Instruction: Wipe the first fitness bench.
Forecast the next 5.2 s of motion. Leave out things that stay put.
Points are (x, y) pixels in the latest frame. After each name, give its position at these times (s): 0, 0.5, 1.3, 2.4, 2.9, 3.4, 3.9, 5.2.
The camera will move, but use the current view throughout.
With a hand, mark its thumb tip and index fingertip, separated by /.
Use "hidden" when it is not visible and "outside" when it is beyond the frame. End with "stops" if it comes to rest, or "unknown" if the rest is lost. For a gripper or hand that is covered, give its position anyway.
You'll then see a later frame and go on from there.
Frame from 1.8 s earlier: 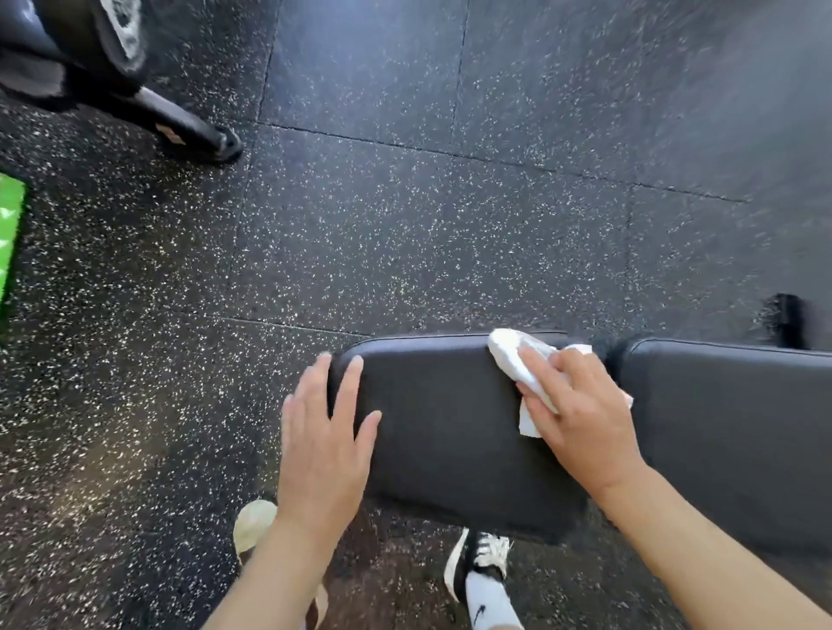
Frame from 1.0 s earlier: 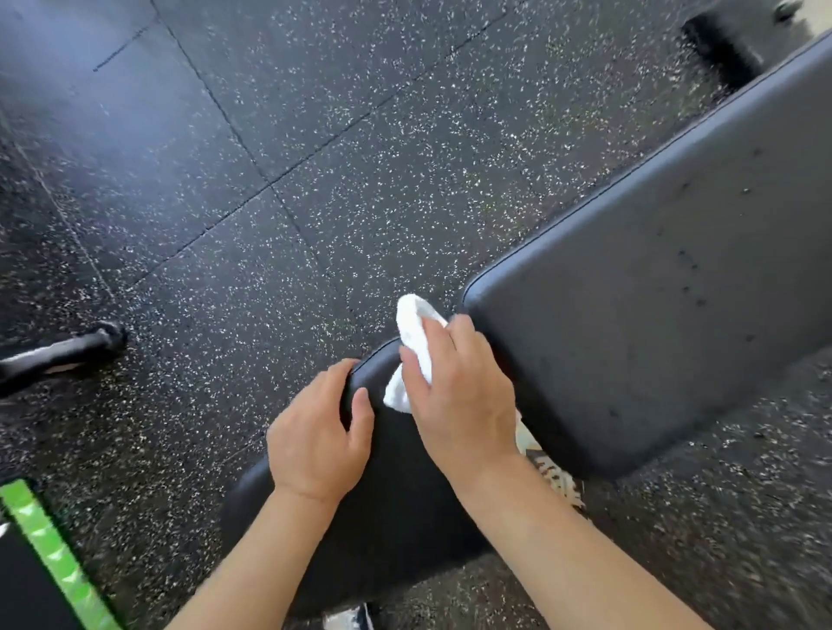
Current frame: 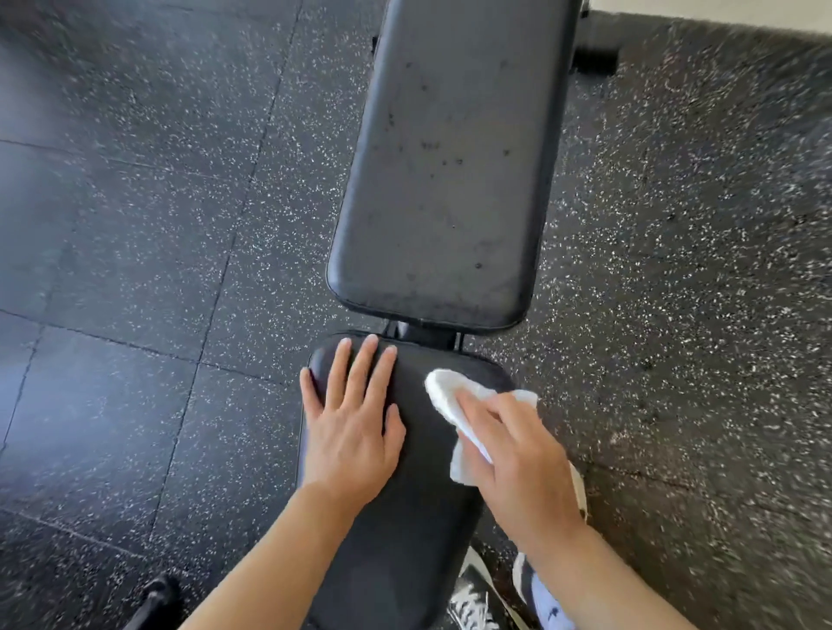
white cleaning cloth: (462, 413) (497, 376) (488, 498) (498, 465) (474, 553) (451, 357) (438, 381) (378, 234)
left hand: (388, 408)/(381, 350) (391, 407)/(384, 347) (388, 406)/(388, 351) (389, 408)/(391, 353) (388, 409)/(388, 352) (390, 408)/(385, 348) (390, 407)/(381, 347) (365, 338)/(341, 330)
right hand: (477, 435)/(467, 391) (498, 381)/(502, 353) (489, 505)/(497, 485) (505, 473)/(501, 467) (468, 563)/(478, 538) (455, 376)/(461, 367) (449, 398)/(438, 366) (387, 233)/(356, 217)

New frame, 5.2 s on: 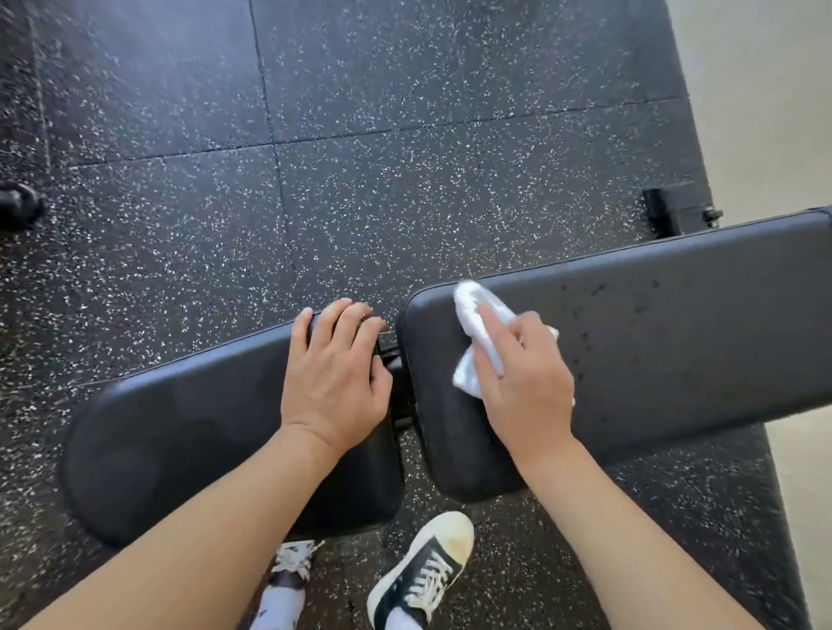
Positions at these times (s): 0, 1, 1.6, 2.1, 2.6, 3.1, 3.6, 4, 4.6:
white cleaning cloth: (481, 333) (410, 346) (399, 282) (419, 424) (426, 424) (520, 394) (600, 415) (508, 407) (503, 303)
left hand: (373, 359)/(371, 326) (371, 360)/(369, 327) (371, 359)/(368, 327) (369, 359)/(370, 325) (370, 360)/(373, 310) (458, 350)/(457, 291) (459, 339)/(456, 285) stops
right hand: (486, 340)/(490, 304) (425, 364)/(420, 328) (403, 291)/(408, 279) (437, 432)/(426, 410) (446, 426)/(433, 398) (515, 410)/(531, 373) (598, 434)/(619, 398) (516, 425)/(521, 392) (503, 307)/(507, 286)

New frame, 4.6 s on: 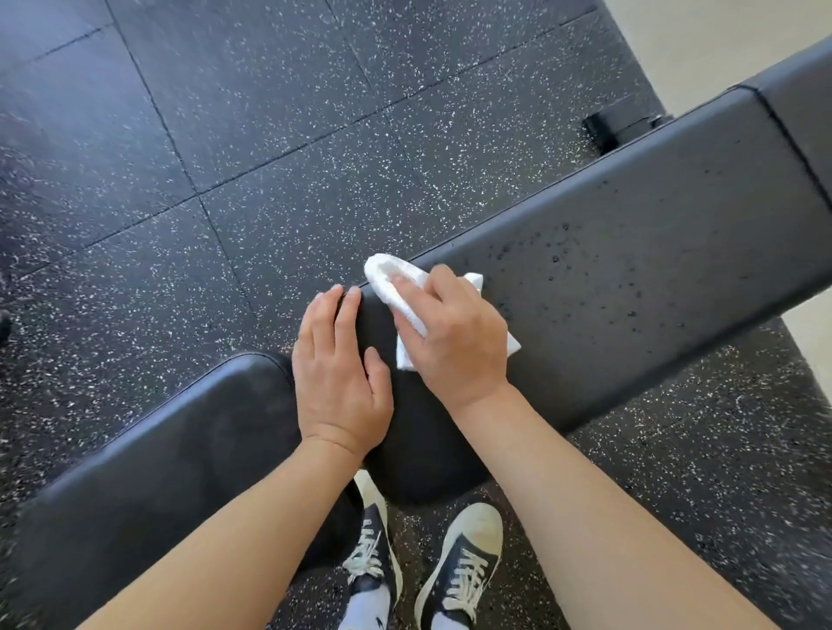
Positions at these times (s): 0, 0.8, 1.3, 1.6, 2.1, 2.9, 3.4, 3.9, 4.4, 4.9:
white cleaning cloth: (402, 297) (436, 395) (459, 419) (392, 333) (470, 407) (492, 381) (388, 296) (360, 282) (352, 289) (574, 347)
left hand: (367, 348)/(348, 293) (363, 371)/(337, 313) stops
right hand: (402, 302)/(402, 279) (432, 393)/(453, 390) (449, 408)/(477, 429) (384, 317)/(415, 335) (467, 394)/(486, 411) (482, 369)/(506, 370) (378, 290)/(406, 287) (350, 278)/(378, 274) (348, 283)/(372, 284) (572, 332)/(585, 344)

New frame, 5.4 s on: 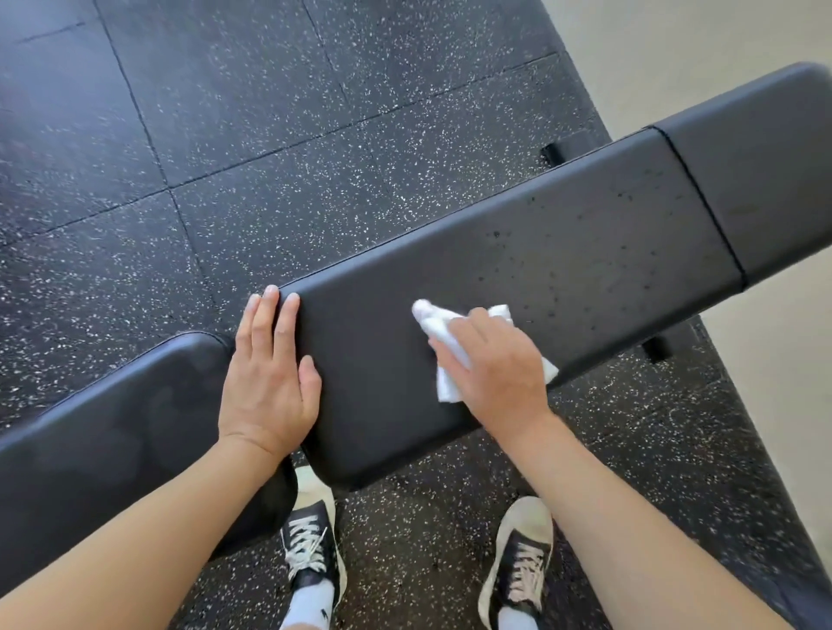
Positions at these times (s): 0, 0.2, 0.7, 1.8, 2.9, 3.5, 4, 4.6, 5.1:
white cleaning cloth: (449, 339) (502, 317) (425, 370) (479, 345) (475, 261) (583, 335) (451, 306) (529, 265) (474, 287)
left hand: (305, 355)/(284, 298) (305, 355)/(284, 298) (305, 351)/(290, 299) (397, 296)/(384, 249) stops
right hand: (446, 330)/(450, 331) (497, 311)/(513, 317) (420, 359)/(435, 367) (477, 338)/(487, 348) (469, 247)/(485, 258) (578, 319)/(584, 330) (454, 292)/(463, 307) (532, 250)/(537, 269) (474, 277)/(486, 284)

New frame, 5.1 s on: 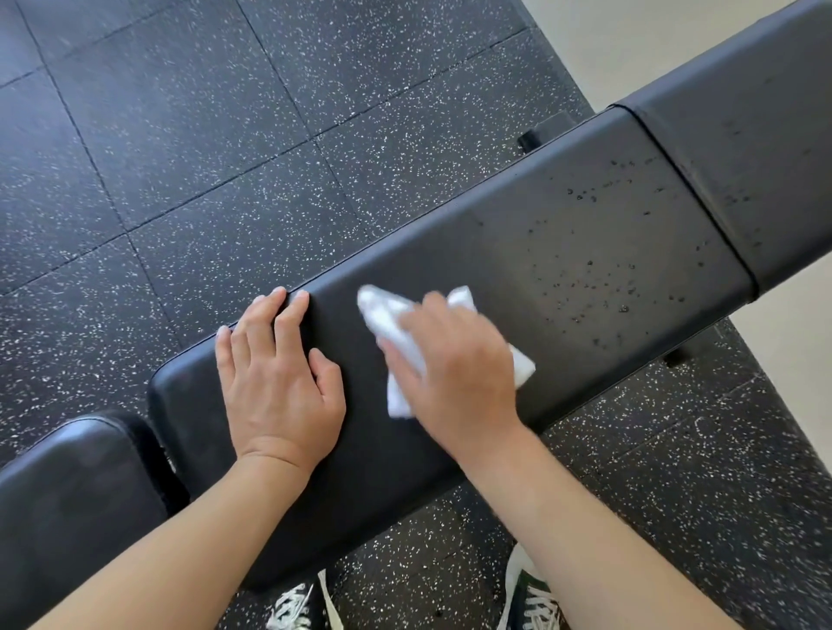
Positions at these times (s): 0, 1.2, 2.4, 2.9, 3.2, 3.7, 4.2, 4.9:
white cleaning cloth: (399, 336) (440, 334) (328, 451) (507, 420) (707, 349) (498, 323) (515, 362) (529, 347)
left hand: (313, 354)/(293, 299) (246, 398)/(258, 335) (211, 459)/(206, 397) (419, 328)/(406, 269) (439, 310)/(415, 255) stops
right hand: (397, 325)/(415, 330) (427, 320)/(451, 328) (326, 448)/(346, 446) (497, 415)/(515, 417) (703, 334)/(704, 342) (504, 315)/(521, 330) (513, 344)/(526, 358) (532, 338)/(542, 345)

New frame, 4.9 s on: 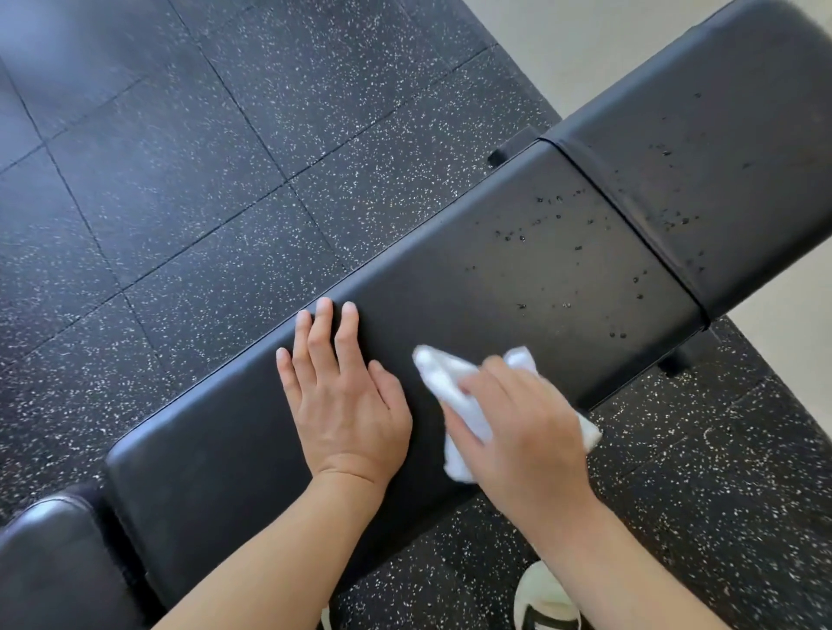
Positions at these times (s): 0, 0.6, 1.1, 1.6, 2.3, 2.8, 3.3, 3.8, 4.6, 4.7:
white cleaning cloth: (462, 400) (368, 259) (416, 326) (466, 384) (421, 326) (465, 307) (582, 360) (412, 201) (397, 225) (438, 271)
right hand: (464, 390)/(475, 397) (368, 259)/(385, 255) (409, 318)/(430, 321) (457, 373)/(473, 373) (413, 314)/(427, 318) (467, 298)/(482, 309) (572, 336)/(591, 357) (403, 195)/(426, 199) (390, 219)/(411, 224) (427, 257)/(447, 267)

